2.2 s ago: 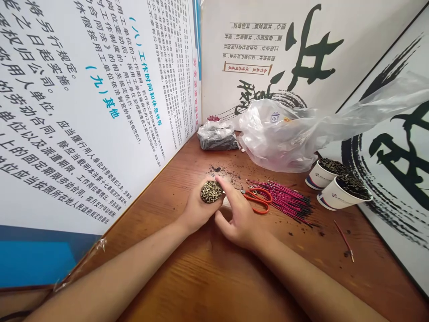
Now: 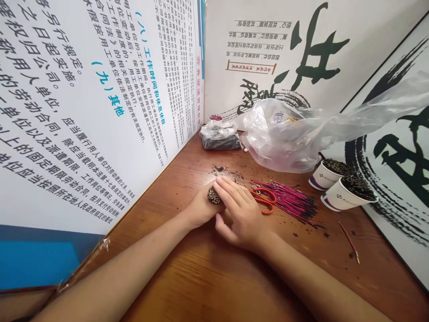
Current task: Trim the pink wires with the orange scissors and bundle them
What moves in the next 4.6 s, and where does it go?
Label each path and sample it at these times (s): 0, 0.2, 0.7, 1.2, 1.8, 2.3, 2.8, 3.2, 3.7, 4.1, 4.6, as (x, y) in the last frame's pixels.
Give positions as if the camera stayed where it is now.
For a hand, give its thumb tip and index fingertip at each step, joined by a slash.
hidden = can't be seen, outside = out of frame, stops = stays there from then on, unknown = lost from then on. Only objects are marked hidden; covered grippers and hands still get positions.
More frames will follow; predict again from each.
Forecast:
bundle of dark-tipped pink wires: (213, 196) (213, 196) (211, 194) (212, 186) (209, 182) (213, 185) (212, 184) (213, 185) (213, 184) (218, 193) (214, 194)
left hand: (239, 203)/(238, 189) (237, 206)/(236, 190) (234, 201)/(241, 191) (229, 196)/(230, 184) (226, 191)/(220, 185) (229, 194)/(222, 191) (227, 193)/(220, 189) (227, 194)/(221, 189) (228, 192)/(224, 186) (230, 203)/(229, 193) (233, 203)/(235, 191)
right hand: (221, 215)/(211, 185) (220, 216)/(211, 187) (225, 210)/(209, 188) (225, 202)/(218, 181) (220, 215)/(208, 204) (219, 218)/(207, 213) (219, 219)/(207, 215) (219, 219)/(210, 215) (223, 210)/(221, 214) (230, 198)/(233, 209) (222, 209)/(217, 182)

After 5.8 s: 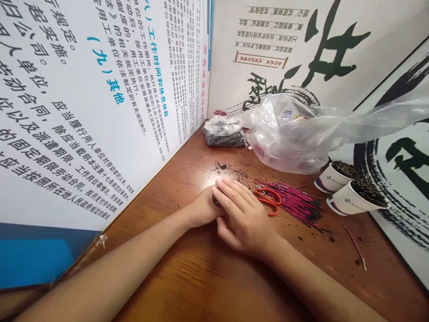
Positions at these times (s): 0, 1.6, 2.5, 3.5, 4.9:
bundle of dark-tipped pink wires: (217, 200) (221, 191) (222, 191) (214, 182) (228, 199)
left hand: (242, 206)/(250, 193) (243, 208)/(246, 191) (238, 200)/(236, 192) (231, 190)/(223, 185) (245, 212)/(248, 195)
right hand: (222, 217)/(212, 190) (223, 218)/(212, 193) (231, 208)/(232, 178) (225, 206)/(222, 181) (214, 219)/(213, 208)

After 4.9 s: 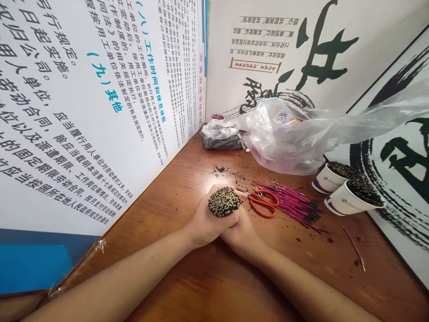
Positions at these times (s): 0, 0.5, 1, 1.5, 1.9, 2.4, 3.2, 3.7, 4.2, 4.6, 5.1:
bundle of dark-tipped pink wires: (224, 202) (225, 201) (225, 203) (225, 212) (222, 212) (219, 208) (220, 204) (224, 213) (227, 207) (233, 209) (236, 211)
left hand: (240, 215)/(243, 197) (247, 212)/(241, 199) (239, 214)/(234, 186) (234, 220)/(241, 201) (236, 212)/(237, 212) (229, 205)/(228, 210) (231, 202)/(227, 201) (231, 210)/(229, 212) (240, 222)/(235, 195) (244, 233)/(238, 200) (247, 226)/(239, 202)
right hand: (211, 222)/(210, 211) (213, 218)/(212, 210) (215, 217)/(215, 212) (221, 220)/(217, 208) (221, 217)/(215, 207) (221, 216)/(219, 213) (222, 215)/(220, 210) (220, 217)/(221, 218) (218, 219)/(224, 220) (214, 223)/(223, 221) (217, 217)/(223, 221)

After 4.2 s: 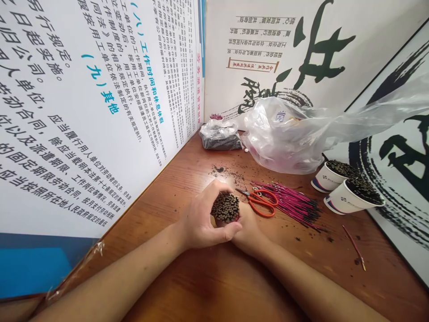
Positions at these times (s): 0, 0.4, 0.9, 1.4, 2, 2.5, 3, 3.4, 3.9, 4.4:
bundle of dark-tipped pink wires: (225, 207) (231, 210) (234, 212) (229, 202) (228, 204) (232, 201) (227, 217) (223, 204) (222, 207) (224, 203)
left hand: (238, 223)/(233, 196) (243, 233)/(237, 200) (245, 226)/(237, 202) (243, 220)/(230, 194) (237, 211)/(231, 196) (242, 223)/(233, 182) (245, 242)/(248, 218) (242, 218)/(238, 204) (243, 236)/(240, 197) (246, 217)/(235, 200)
right hand: (217, 220)/(223, 221) (212, 224)/(222, 222) (216, 218)/(221, 222) (224, 213)/(223, 214) (224, 213)/(225, 210) (220, 211)/(222, 210) (212, 245)/(210, 225) (205, 226)/(205, 215) (217, 248)/(226, 250) (210, 241)/(220, 245)

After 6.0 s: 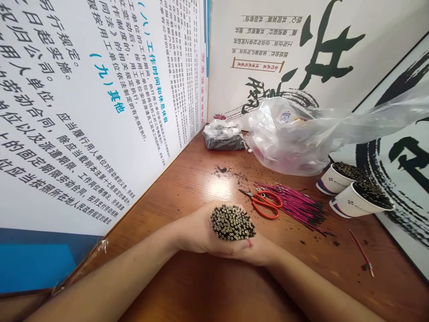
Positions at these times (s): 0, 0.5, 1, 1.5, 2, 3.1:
bundle of dark-tipped pink wires: (232, 223) (234, 228) (232, 223) (221, 204) (222, 205) (225, 208)
left hand: (251, 251)/(253, 236) (248, 255)/(252, 222) (247, 242)/(247, 217) (239, 214)/(229, 204) (238, 214)/(226, 206) (239, 218)/(229, 209)

